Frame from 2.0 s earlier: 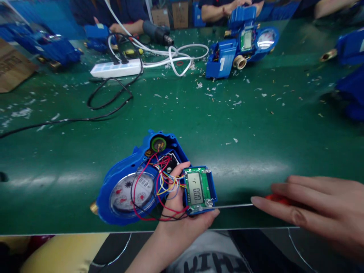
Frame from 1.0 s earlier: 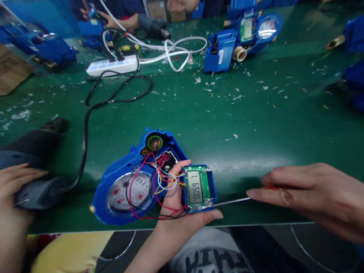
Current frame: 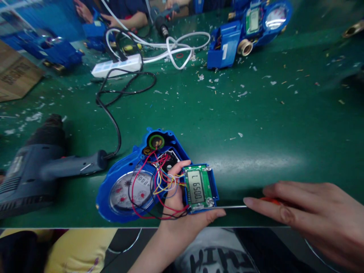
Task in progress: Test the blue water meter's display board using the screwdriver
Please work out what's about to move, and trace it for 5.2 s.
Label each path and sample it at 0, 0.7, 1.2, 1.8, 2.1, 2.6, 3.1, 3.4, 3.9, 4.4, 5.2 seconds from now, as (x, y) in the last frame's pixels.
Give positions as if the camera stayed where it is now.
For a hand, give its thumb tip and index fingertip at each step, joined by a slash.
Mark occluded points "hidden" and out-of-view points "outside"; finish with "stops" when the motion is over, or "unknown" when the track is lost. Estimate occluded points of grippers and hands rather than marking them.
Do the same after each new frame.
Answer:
LCD display board in blue holder: (200, 188) (202, 187) (200, 188) (202, 190) (202, 189) (202, 191) (202, 190) (202, 190) (202, 190) (202, 189) (207, 189)
orange-handled screwdriver: (263, 204) (259, 207) (263, 197) (260, 207) (260, 207) (260, 209) (261, 211) (260, 209) (255, 216) (253, 221) (251, 227)
left hand: (224, 210)/(191, 163) (231, 210)/(196, 164) (221, 205)/(192, 166) (226, 216)/(197, 166) (227, 217)/(196, 166) (228, 218)/(198, 168) (229, 213)/(198, 166) (238, 224)/(199, 165) (233, 209)/(199, 165) (230, 214)/(198, 165) (169, 179)/(194, 157)
right hand: (280, 213)/(245, 199) (275, 214)/(242, 204) (285, 209)/(245, 197) (277, 216)/(240, 198) (277, 221)/(242, 201) unknown

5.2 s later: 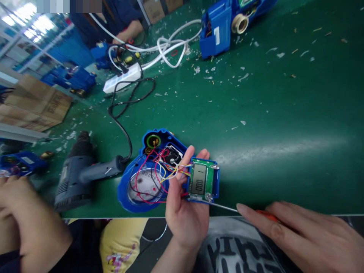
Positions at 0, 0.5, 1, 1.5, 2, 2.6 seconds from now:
LCD display board in blue holder: (204, 180) (203, 188) (198, 189) (199, 187) (200, 187) (198, 183)
orange-handled screwdriver: (257, 215) (259, 221) (261, 227) (258, 231) (262, 225) (253, 238)
left hand: (167, 174)/(189, 152) (175, 176)/(196, 165) (168, 174)/(182, 177) (167, 170)/(182, 173) (167, 170)/(180, 174) (165, 168)/(178, 172)

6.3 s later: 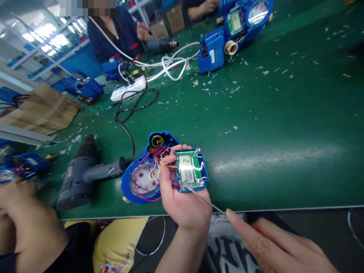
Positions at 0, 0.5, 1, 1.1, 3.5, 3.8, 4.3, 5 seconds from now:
LCD display board in blue holder: (191, 170) (192, 170) (194, 176) (195, 177) hidden (180, 217) (184, 214) (189, 216)
orange-handled screwdriver: hidden hidden (280, 181) (275, 165) (246, 161) stops

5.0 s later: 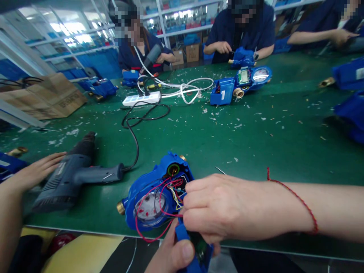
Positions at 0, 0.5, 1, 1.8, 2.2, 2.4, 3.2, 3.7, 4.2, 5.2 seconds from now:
LCD display board in blue holder: (195, 244) (186, 235) (185, 240) (189, 239) (204, 213) (206, 209) (211, 201) stops
small clear glue scrap: hidden hidden hidden (199, 160) (229, 147) (241, 142) hidden hidden hidden hidden
left hand: (190, 246)/(209, 224) (191, 237)/(200, 210) unknown
right hand: (192, 234)/(202, 231) (184, 236)/(193, 233) (187, 245)/(205, 237) (199, 165)/(205, 176) (232, 152)/(230, 154) (242, 150)/(247, 156) (220, 230)/(209, 175) (220, 231)/(211, 174) (219, 233)/(212, 175) (218, 225)/(209, 176)

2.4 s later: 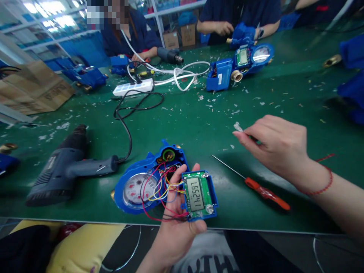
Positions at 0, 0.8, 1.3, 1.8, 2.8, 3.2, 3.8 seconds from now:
LCD display board in blue holder: (198, 196) (204, 188) stops
left hand: (210, 215)/(184, 168) (207, 214)/(181, 173) (194, 208)/(183, 183) (194, 208)/(184, 185) (195, 209)/(182, 187) stops
right hand: (238, 135)/(243, 142) (213, 215)/(202, 162) (213, 216)/(204, 161) (212, 218)/(205, 162) (211, 211)/(203, 163) (213, 214)/(203, 165) (213, 218)/(203, 165)

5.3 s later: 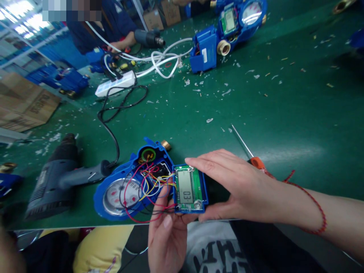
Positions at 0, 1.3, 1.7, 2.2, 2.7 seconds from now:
left hand: (170, 213)/(167, 187) (154, 238)/(157, 220) (173, 218)/(176, 212) (174, 216)/(173, 238) (173, 211)/(171, 239)
right hand: (198, 220)/(187, 163) (198, 213)/(184, 167) (199, 208)/(183, 164) (194, 209)/(182, 166) (195, 214)/(184, 167)

